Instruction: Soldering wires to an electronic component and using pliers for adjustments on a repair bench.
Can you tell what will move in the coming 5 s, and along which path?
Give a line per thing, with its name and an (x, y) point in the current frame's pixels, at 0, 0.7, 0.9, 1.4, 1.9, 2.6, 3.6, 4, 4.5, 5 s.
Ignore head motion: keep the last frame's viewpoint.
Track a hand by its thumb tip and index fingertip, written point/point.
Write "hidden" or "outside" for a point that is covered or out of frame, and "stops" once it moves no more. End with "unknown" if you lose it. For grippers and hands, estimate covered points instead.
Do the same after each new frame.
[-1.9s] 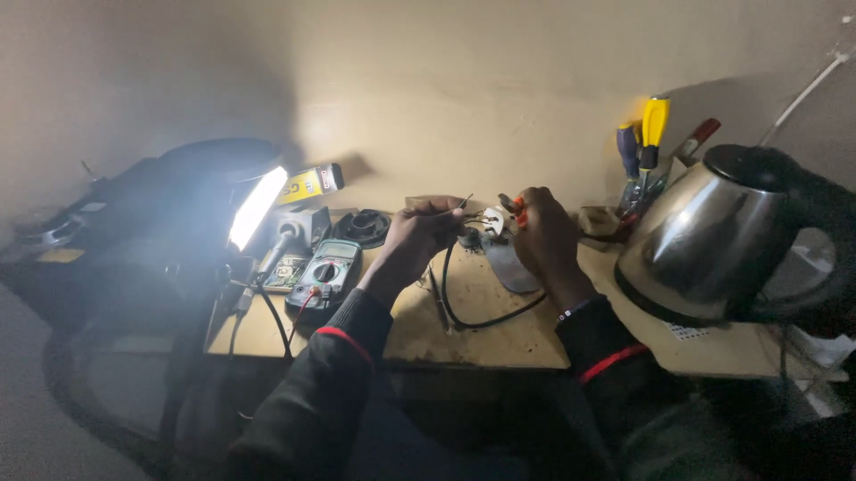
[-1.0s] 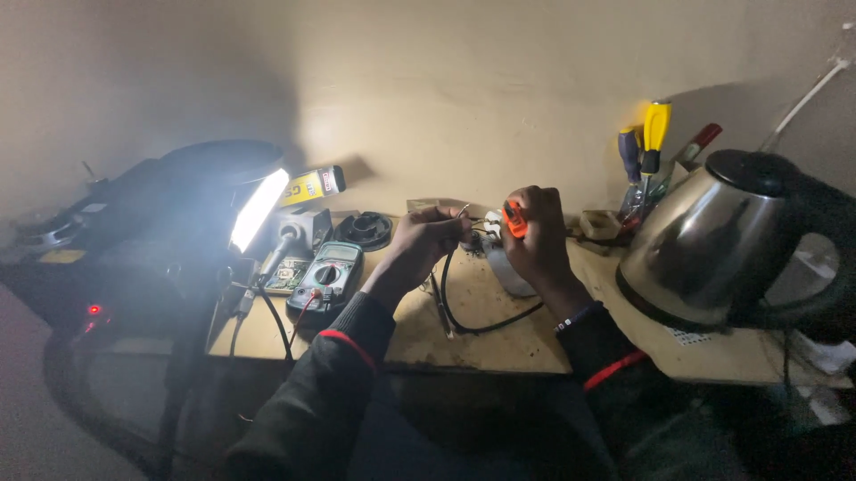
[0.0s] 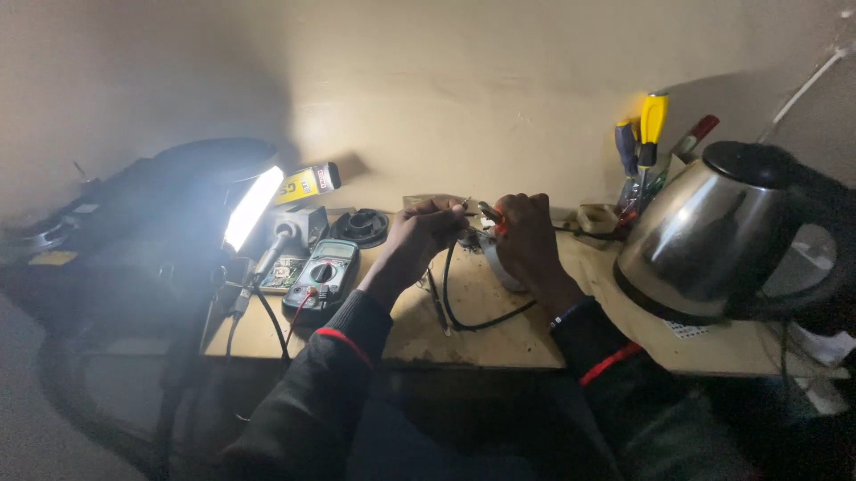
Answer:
orange-handled pliers: (496, 219) (495, 221) (496, 222) (495, 223) (496, 225) (539, 213) (549, 225) (558, 236) (573, 255) (573, 255)
left hand: (461, 207)/(460, 209) (476, 218)/(473, 217) (473, 219)/(472, 216) (475, 217)/(475, 214) (475, 219)/(475, 213) (464, 211)/(463, 206) (448, 197)/(450, 199) (454, 207)/(454, 202) (450, 216)/(444, 201) (431, 240)/(434, 208)
right hand: (499, 226)/(499, 216) (503, 223)/(500, 215) (500, 224)/(498, 216) (489, 226)/(497, 220) (494, 225)/(498, 226) (555, 220)/(561, 207) (535, 238)/(562, 219) (499, 223)/(493, 218) (485, 235)/(475, 228) (463, 260)/(460, 245)

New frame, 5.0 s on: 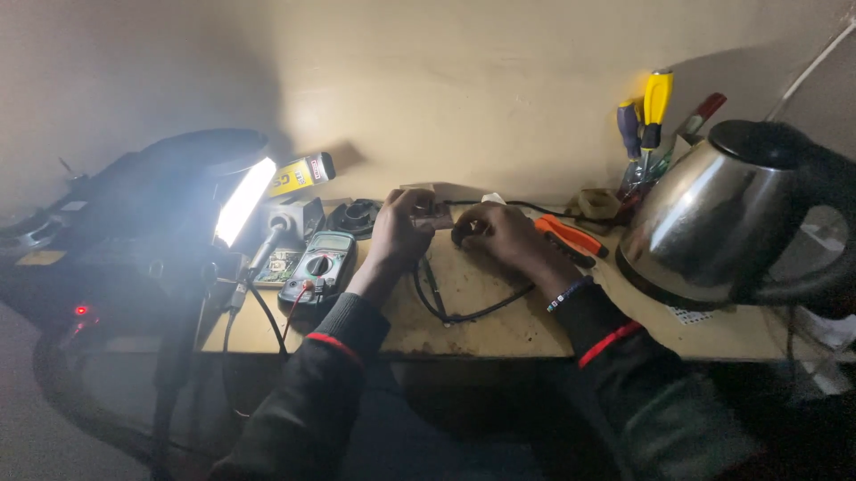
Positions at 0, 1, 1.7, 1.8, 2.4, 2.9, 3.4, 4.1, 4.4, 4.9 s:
small round black connector: (463, 234) (458, 201) stops
left hand: (429, 226)/(431, 194) (459, 208)/(457, 195) (460, 217)/(463, 204) (464, 218)/(465, 205) (463, 215)/(463, 205) (460, 215)/(461, 205) (455, 209)/(460, 201) (454, 209)/(461, 191) stops
right hand: (462, 247)/(458, 231) (483, 196)/(479, 188) (483, 191)/(484, 187) (482, 196)/(486, 188) (481, 197)/(487, 189) (489, 191)/(484, 191) (491, 191)/(484, 190) (485, 194)/(479, 191) (485, 202)/(476, 193) (479, 214)/(469, 196)

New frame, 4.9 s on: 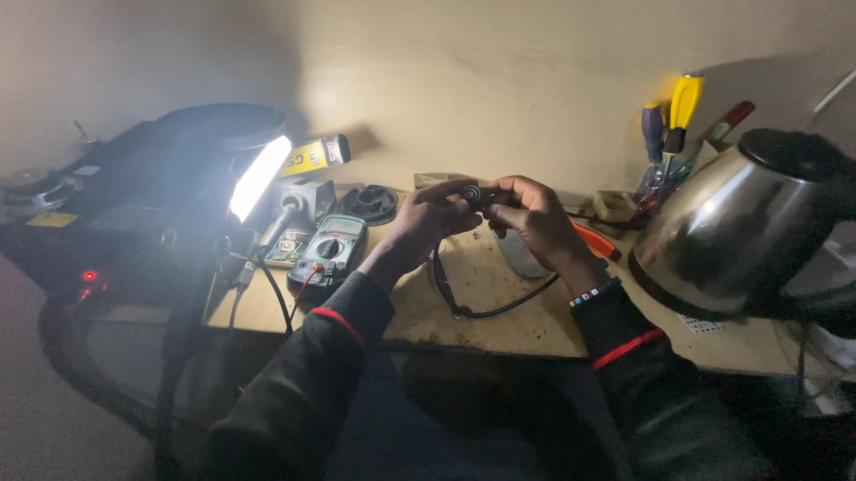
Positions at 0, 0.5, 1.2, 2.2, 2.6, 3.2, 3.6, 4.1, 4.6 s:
black power cord with white plug: (480, 314) (482, 314) (482, 318) (506, 323) (503, 324) (527, 327) (593, 335) (627, 325) (609, 318)
small round black connector: (476, 196) (480, 199) (492, 215) (486, 235) (491, 235) stops
soldering iron with black cable: (273, 231) (273, 231) (273, 231) (273, 231) (273, 231) (273, 231) (273, 231) (273, 231) (397, 210)
left hand: (469, 202)/(474, 180) (474, 207)/(469, 177) (428, 219)/(429, 216) (465, 228)/(463, 219) (467, 219)/(467, 213) (490, 226)/(488, 213) (557, 226)/(551, 224) (558, 217)/(559, 214) (542, 215)/(548, 211)
right hand: (494, 209)/(485, 190) (489, 202)/(484, 185) (492, 213)/(495, 198) (491, 223)/(491, 224) (494, 228)/(489, 220) (517, 203)/(514, 196) (542, 203)/(537, 196) (415, 234)/(406, 201) (413, 222)/(408, 218)

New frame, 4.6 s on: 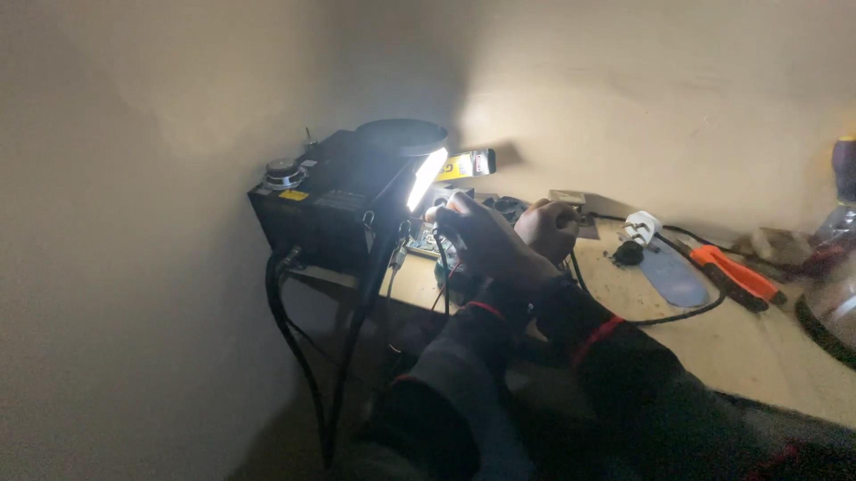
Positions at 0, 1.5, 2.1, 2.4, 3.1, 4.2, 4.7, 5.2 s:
black power cord with white plug: (646, 322) (550, 332) (550, 336) (550, 335) (552, 337) (549, 338) hidden hidden
soldering iron with black cable: (439, 227) (624, 228) (614, 231) (608, 227) (616, 233) (606, 240) (305, 221) (318, 249)
left hand: (571, 219)/(577, 215) (504, 249)/(502, 244) (501, 251)/(500, 248) (500, 252)/(502, 248) (500, 252)/(508, 245) (495, 255)/(496, 251) unknown
right hand: (443, 233)/(438, 229) (577, 200)/(569, 202) (564, 201)/(562, 206) (566, 204)/(566, 209) (562, 212)/(559, 210) (547, 200)/(544, 205) (326, 215)/(321, 218) (326, 238)/(329, 220)

